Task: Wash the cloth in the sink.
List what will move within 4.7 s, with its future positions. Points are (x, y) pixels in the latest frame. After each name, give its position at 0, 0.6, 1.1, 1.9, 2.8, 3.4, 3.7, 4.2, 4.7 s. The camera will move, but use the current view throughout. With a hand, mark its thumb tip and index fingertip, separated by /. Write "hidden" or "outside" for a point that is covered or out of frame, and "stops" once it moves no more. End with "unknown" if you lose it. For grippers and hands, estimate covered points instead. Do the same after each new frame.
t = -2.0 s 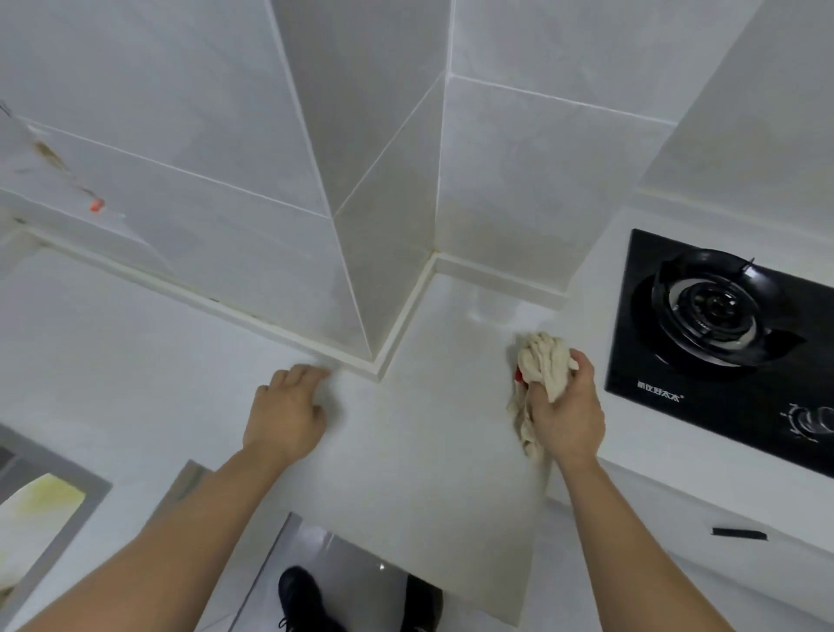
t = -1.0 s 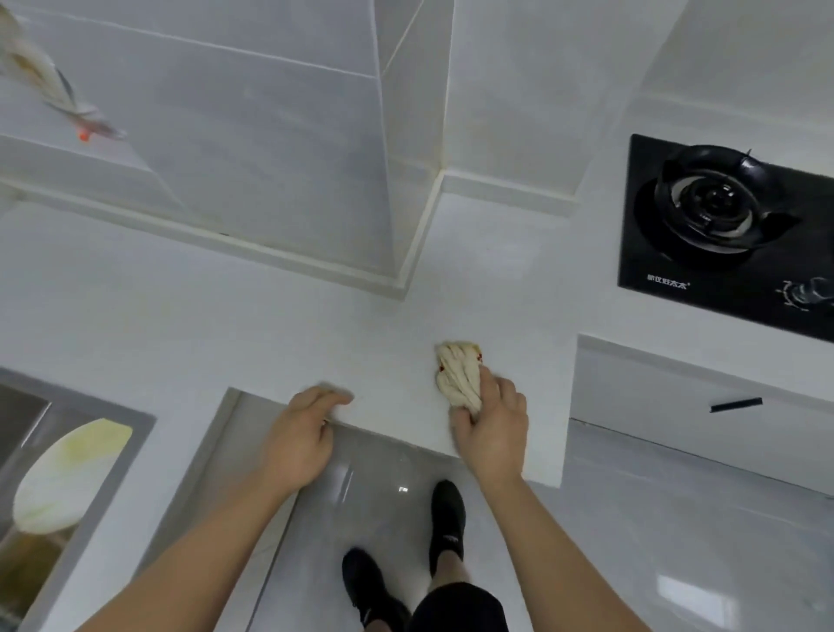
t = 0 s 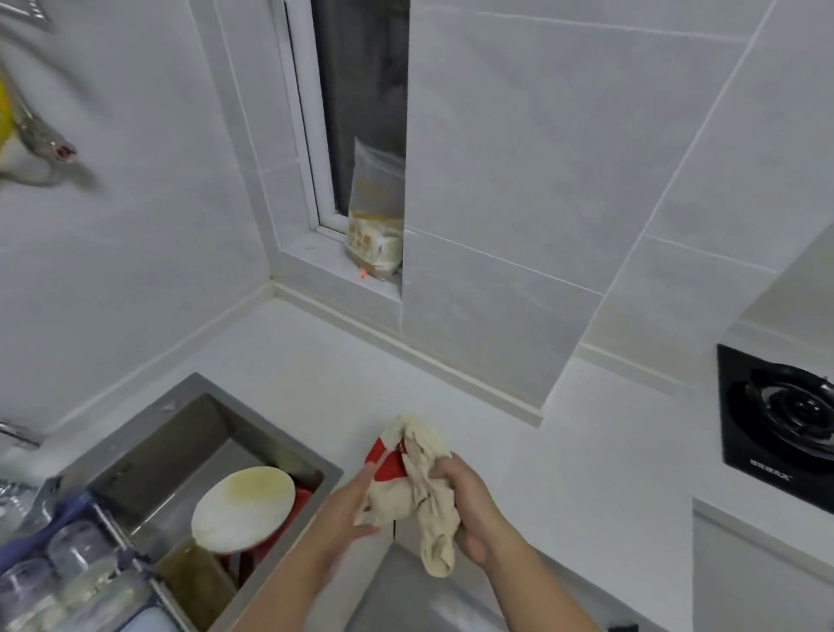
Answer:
cream cloth with red patch: (413, 480) (262, 422) (159, 441) (133, 470) (111, 490) (111, 499) (100, 495) (109, 496) (119, 486)
chrome faucet lever: hidden (34, 501) (34, 501) (29, 502) (13, 508) stops
left hand: (373, 462)/(393, 467) (231, 434)/(235, 419) (192, 467)/(158, 426) (74, 508)/(61, 485) (135, 477)/(121, 482) (147, 488)/(65, 485) (144, 485)/(98, 482) (150, 480)/(74, 465) (105, 488)/(96, 468)
right hand: (429, 479)/(416, 469) (286, 431)/(290, 401) (154, 429)/(150, 458) (122, 470)/(121, 456) (124, 467)/(102, 468) (83, 473)/(103, 478) (63, 483)/(88, 472) (78, 478)/(119, 480) (135, 444)/(122, 481)

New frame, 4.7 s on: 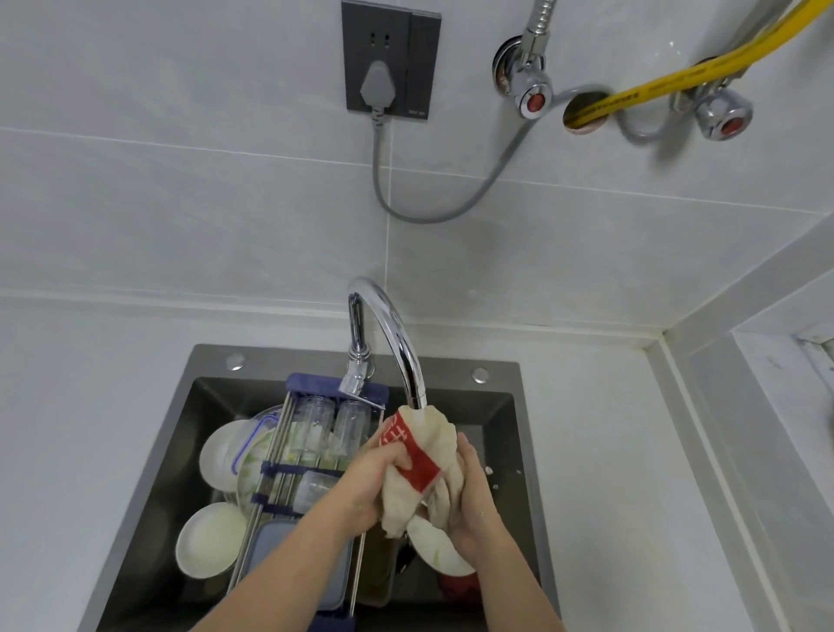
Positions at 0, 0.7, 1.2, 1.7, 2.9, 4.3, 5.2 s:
cream cloth with red patch: (420, 463) (419, 469) (411, 450) (421, 472) (431, 483) (439, 495) (455, 486)
left hand: (415, 465)/(419, 425) (407, 422)/(423, 434) (400, 421)/(415, 440) (401, 412)/(411, 430) (428, 532)/(431, 488) (427, 542)/(431, 477) (484, 545)/(470, 512)
right hand: (457, 438)/(421, 448) (425, 453)/(444, 421) (404, 432)/(418, 440) (442, 439)/(443, 469) (471, 429)/(451, 428) (449, 512)/(450, 472) (477, 525)/(459, 447)

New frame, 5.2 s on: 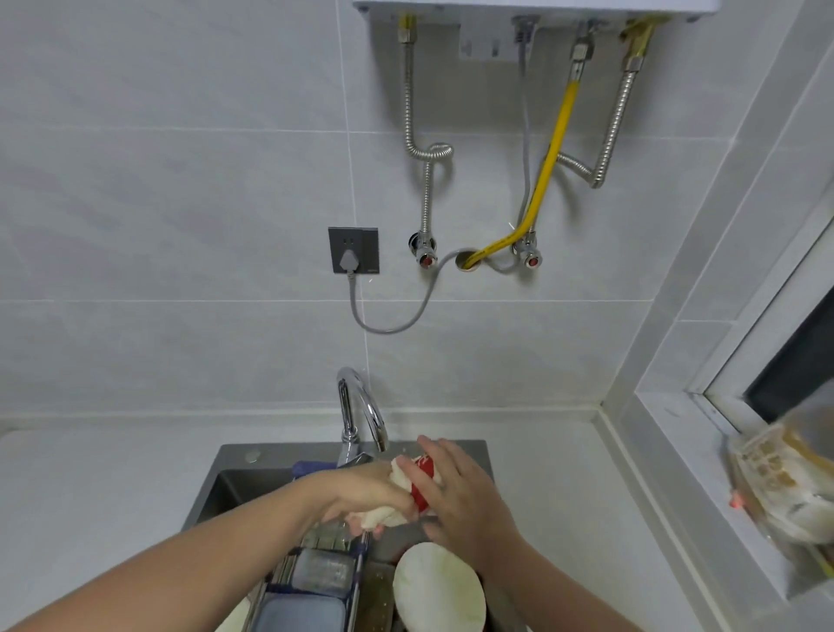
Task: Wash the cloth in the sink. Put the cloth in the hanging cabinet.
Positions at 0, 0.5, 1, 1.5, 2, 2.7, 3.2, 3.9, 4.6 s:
cream cloth with red patch: (401, 489) (410, 461) (411, 461) (411, 467) (414, 473) (424, 498) (626, 631) hidden hidden
left hand: (417, 519)/(414, 509) (397, 501)/(390, 474) (399, 481)/(398, 441) (415, 507)/(415, 485) (402, 509)/(396, 481) (417, 520)/(408, 487) outside/(609, 592) unknown
right hand: (422, 524)/(403, 461) (412, 475)/(401, 413) (424, 471)/(421, 438) (435, 502)/(415, 433) (446, 480)/(439, 458) (440, 517)/(440, 467) outside unknown

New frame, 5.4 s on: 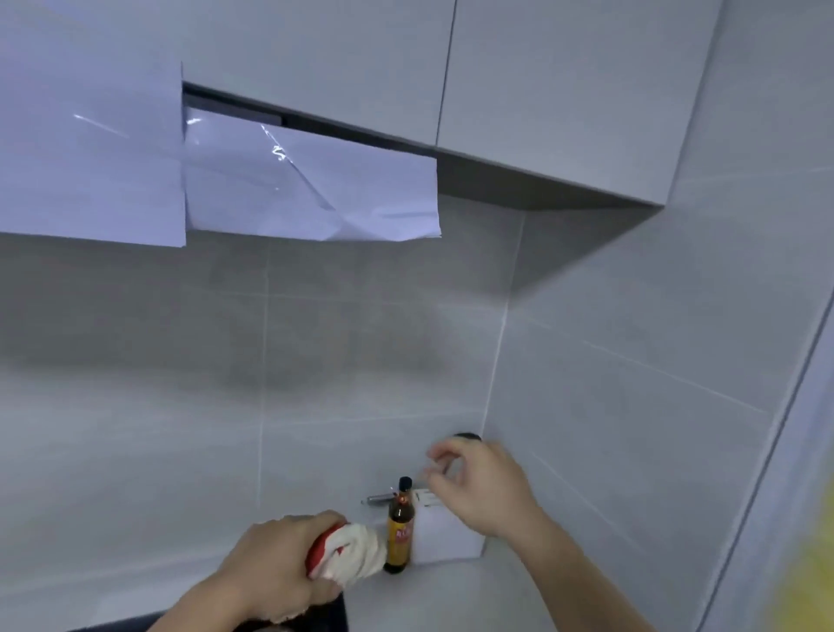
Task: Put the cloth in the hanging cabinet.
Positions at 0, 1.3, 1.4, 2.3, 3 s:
cream cloth with red patch: (347, 554) (440, 102) (471, 93) (513, 126) hidden
white cabinet door: (573, 81) outside outside outside outside
left hand: (345, 590)/(357, 530) (421, 128)/(422, 44) (451, 122)/(452, 43) (505, 70)/(522, 2) (454, 111)/(453, 101)
right hand: (422, 469)/(428, 452) (565, 136)/(602, 159) (599, 130)/(627, 155) (643, 123)/(698, 151) (477, 144)/(519, 157)

